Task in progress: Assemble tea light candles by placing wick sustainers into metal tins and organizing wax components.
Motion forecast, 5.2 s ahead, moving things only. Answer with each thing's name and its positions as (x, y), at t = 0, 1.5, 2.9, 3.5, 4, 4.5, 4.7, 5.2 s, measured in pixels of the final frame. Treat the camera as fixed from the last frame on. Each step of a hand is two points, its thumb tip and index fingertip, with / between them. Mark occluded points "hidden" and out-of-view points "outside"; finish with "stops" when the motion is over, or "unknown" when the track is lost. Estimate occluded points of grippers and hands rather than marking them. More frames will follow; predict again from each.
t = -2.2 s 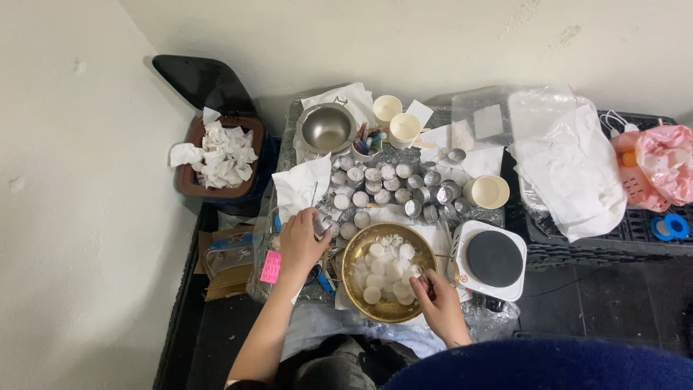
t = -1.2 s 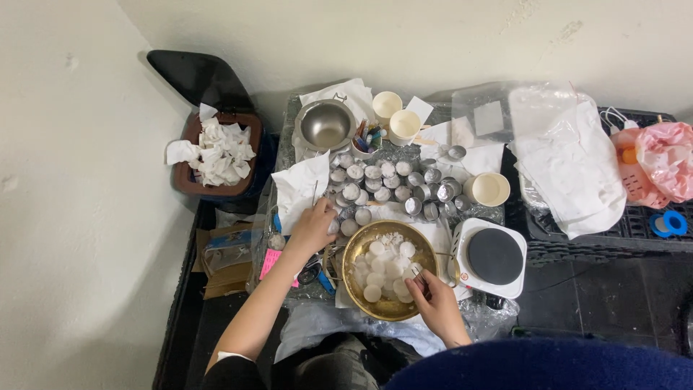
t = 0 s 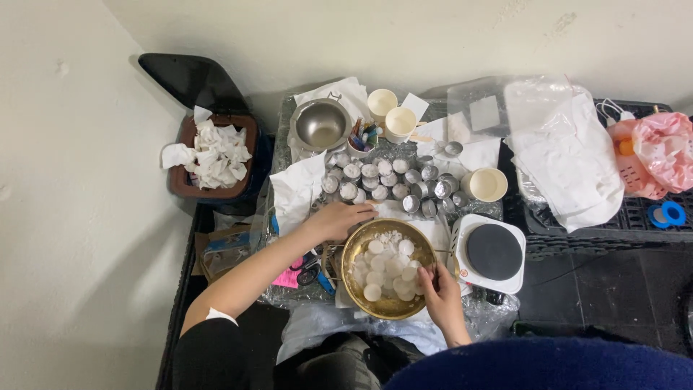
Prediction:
brass two-handled pot of wax discs: (390, 269) (388, 263) (381, 262) (467, 258) (502, 250) (513, 246) stops
left hand: (354, 232)/(376, 213) (383, 269)/(385, 255) (321, 241)/(317, 235) (394, 225)/(392, 221) (437, 244)/(435, 240) (420, 261)/(426, 260) (418, 274)/(425, 272) (425, 290)/(431, 289)
right hand: (419, 273)/(424, 281) (407, 271)/(402, 273) (444, 289)/(457, 295) (553, 295)/(536, 298) (589, 261)/(579, 265) (546, 273)/(541, 258) (539, 279)/(535, 267) (519, 276)/(523, 283)

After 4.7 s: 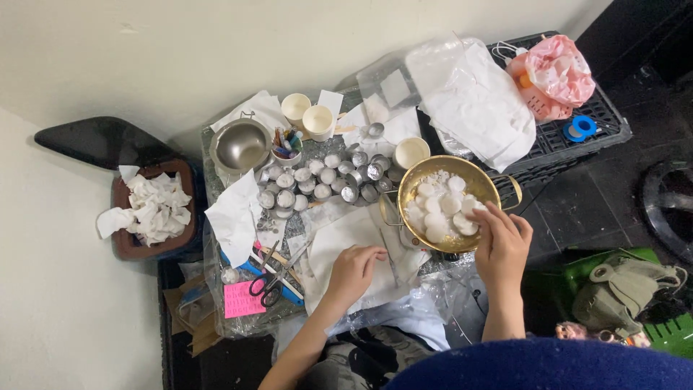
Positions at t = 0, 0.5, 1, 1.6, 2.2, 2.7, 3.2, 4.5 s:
blue silicone spatula: (261, 274) (261, 274) (261, 274) (261, 274) (261, 274) (261, 274) (258, 264) (397, 229)
black-handled scissors: (274, 282) (274, 282) (274, 282) (274, 282) (274, 282) (274, 282) (272, 266) (272, 272)
small metal tin with wax bits: (230, 275) (230, 275) (230, 275) (230, 275) (230, 275) (227, 273) (225, 269) (295, 228)
left hand: (378, 258)/(384, 253) (392, 269)/(397, 266) (400, 282)/(405, 279) (299, 255)/(291, 245) (259, 279)/(253, 272) (244, 273)/(224, 260) (240, 266)/(223, 251) (317, 231)/(295, 211)
right hand: (482, 225)/(475, 214) (462, 228)/(467, 234) (465, 228)/(469, 220) (416, 231)/(415, 213) (293, 316)/(283, 301) (288, 291)/(289, 281) (295, 278)/(287, 253) (479, 228)/(457, 231)

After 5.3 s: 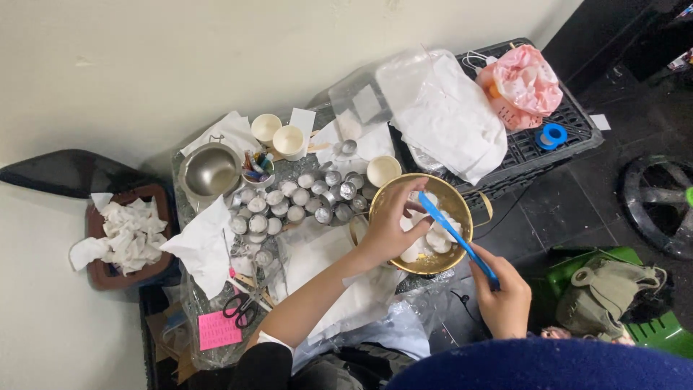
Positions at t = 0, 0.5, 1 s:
blue silicone spatula: (455, 235) (441, 227) (443, 231)
left hand: (430, 223)/(427, 184) (424, 226)/(429, 207) (418, 223)/(429, 206)

